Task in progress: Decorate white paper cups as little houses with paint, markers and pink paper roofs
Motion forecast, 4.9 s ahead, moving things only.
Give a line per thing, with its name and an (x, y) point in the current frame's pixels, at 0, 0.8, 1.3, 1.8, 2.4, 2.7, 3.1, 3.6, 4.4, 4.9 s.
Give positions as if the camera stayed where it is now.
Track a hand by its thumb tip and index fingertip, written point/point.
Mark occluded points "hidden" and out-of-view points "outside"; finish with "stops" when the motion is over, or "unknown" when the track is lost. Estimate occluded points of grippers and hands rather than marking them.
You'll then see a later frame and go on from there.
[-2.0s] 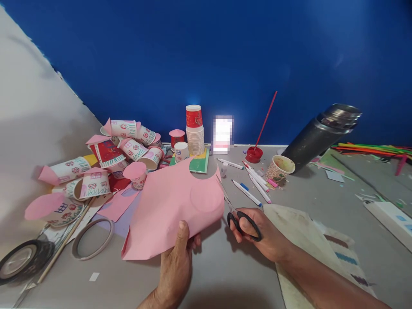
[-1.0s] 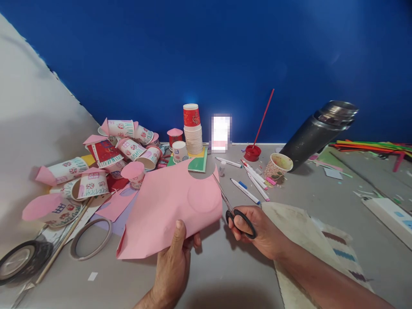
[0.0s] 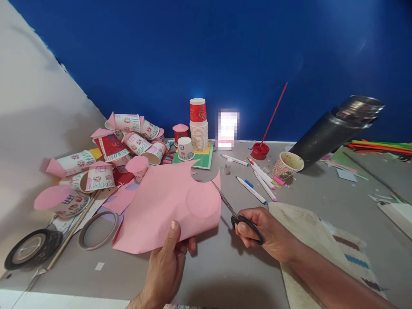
pink paper sheet: (170, 206) (164, 209) (163, 213) (163, 214) (163, 214) (162, 215) (161, 216) (163, 218) stops
black-handled scissors: (236, 215) (233, 224) (234, 226) (235, 228) (236, 228) (237, 229) (237, 230) (238, 236) stops
left hand: (177, 219)/(192, 251) (168, 227)/(177, 247) (168, 229)/(178, 254) (166, 230)/(184, 261) (165, 233)/(181, 258) (164, 236)/(178, 256) (162, 238)/(174, 262) (163, 243)/(173, 271) (163, 245)/(175, 271) (164, 247)/(176, 264)
right hand: (236, 225)/(241, 237) (234, 236)/(244, 245) (235, 238)/(244, 247) (238, 239)/(246, 248) (240, 241)/(248, 248) (239, 244)/(251, 249) (239, 247)/(254, 249) (241, 255)/(253, 256) stops

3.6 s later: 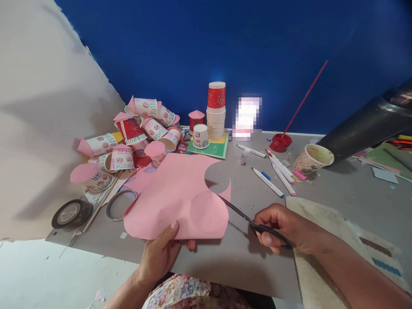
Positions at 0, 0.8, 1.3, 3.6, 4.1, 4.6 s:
pink paper sheet: (178, 198) (178, 200) (180, 200) hidden (203, 170) (204, 175)
black-handled scissors: (252, 222) (254, 222) (254, 223) (261, 214) (262, 210) (260, 213)
right hand: (257, 239)/(266, 243) (259, 238)/(266, 243) (260, 239)/(266, 243) (286, 237)/(268, 237) (278, 230)/(267, 233) (270, 233)/(266, 234)

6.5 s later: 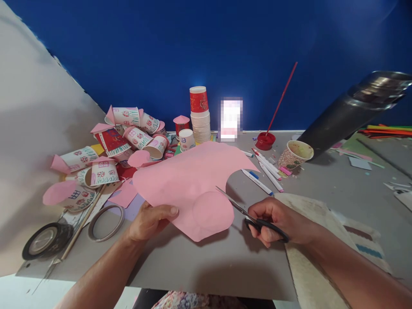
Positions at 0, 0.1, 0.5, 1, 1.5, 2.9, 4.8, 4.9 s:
pink paper sheet: (190, 183) (190, 184) (188, 185) (189, 188) (188, 191) (197, 199) hidden (204, 205)
black-handled scissors: (248, 215) (248, 216) (248, 218) (247, 222) (246, 226) (245, 233) (250, 240) (250, 241)
left hand: (179, 208)/(187, 181) (178, 208)/(187, 182) (175, 211)/(185, 181) (172, 212)/(183, 186) (168, 215)/(183, 190) (170, 219)/(184, 202) unknown
right hand: (255, 241)/(256, 237) (256, 241)/(257, 238) (255, 244)/(258, 240) (254, 246)/(260, 242) (252, 249)/(259, 246) (253, 259)/(259, 255) (257, 263)/(262, 265) (257, 264)/(263, 266)

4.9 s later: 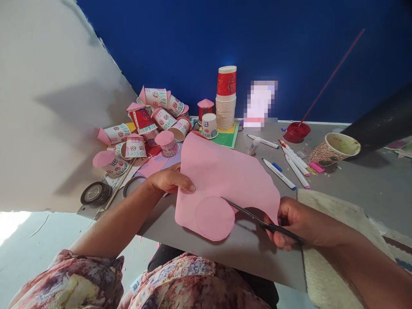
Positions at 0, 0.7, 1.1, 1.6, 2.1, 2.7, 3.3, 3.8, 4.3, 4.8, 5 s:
pink paper sheet: (221, 183) (225, 182) (222, 171) (214, 161) (212, 163) (218, 163) (217, 165) (217, 166) (220, 168) stops
black-handled scissors: (263, 223) (263, 221) (261, 201) (265, 228) (253, 211) (251, 209) (250, 210) (250, 211) (249, 212) (249, 214) (249, 217)
left hand: (194, 189)/(210, 166) (199, 189)/(221, 171) (172, 212)/(197, 195) (208, 177)/(200, 167) (206, 185)/(199, 172) (214, 192)/(209, 181) (213, 193)/(212, 189) (207, 184)/(204, 184) (208, 187)/(205, 187) stops
right hand: (268, 242)/(274, 247) (266, 240)/(275, 239) (261, 224)/(268, 220) (269, 248)/(274, 244) (262, 222)/(260, 234) (256, 226)/(259, 232) (254, 225)/(257, 231) (254, 226)/(259, 231) (252, 228)/(259, 231) (252, 231)/(260, 234) (251, 237)/(259, 236)

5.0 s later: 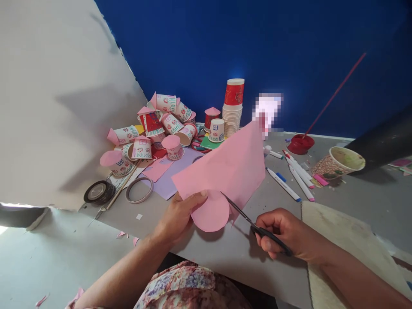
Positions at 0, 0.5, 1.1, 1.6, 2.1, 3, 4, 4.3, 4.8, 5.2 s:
pink paper sheet: (227, 176) (228, 177) (230, 178) (233, 178) (237, 181) (244, 186) (252, 188) (254, 189) (255, 189) (257, 185)
left hand: (211, 191)/(209, 194) (212, 193)/(212, 193) (215, 194)/(212, 189) (215, 194)/(213, 193) (219, 194)/(217, 192) (218, 197)/(217, 193) (223, 198)/(223, 199) (224, 197)/(226, 198) (227, 197)/(230, 196) (217, 190)/(217, 202)

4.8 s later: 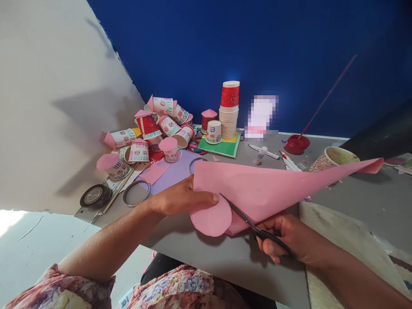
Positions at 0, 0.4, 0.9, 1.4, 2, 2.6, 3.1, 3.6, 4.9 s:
pink paper sheet: (251, 191) (252, 186) (254, 185) (252, 184) (264, 175) (265, 176) (268, 179) (275, 179) (257, 167)
black-handled scissors: (256, 230) (253, 222) (254, 222) (256, 221) (262, 214) (264, 215) (266, 216) (269, 215) (269, 211)
left hand: (223, 199)/(227, 199) (213, 193)/(213, 204) (217, 190)/(217, 206) (218, 186)/(218, 203) (225, 174)/(219, 192) (227, 177)/(218, 194) (234, 178)/(222, 196) (238, 180)/(226, 198) (230, 183)/(229, 190)
right hand: (256, 250)/(266, 253) (253, 243)/(261, 247) (255, 241)/(259, 245) (259, 245)/(264, 243) (266, 241)/(277, 242) (272, 244)/(279, 242) (275, 249)/(284, 243) (279, 248)/(285, 244) (274, 242)/(285, 243)

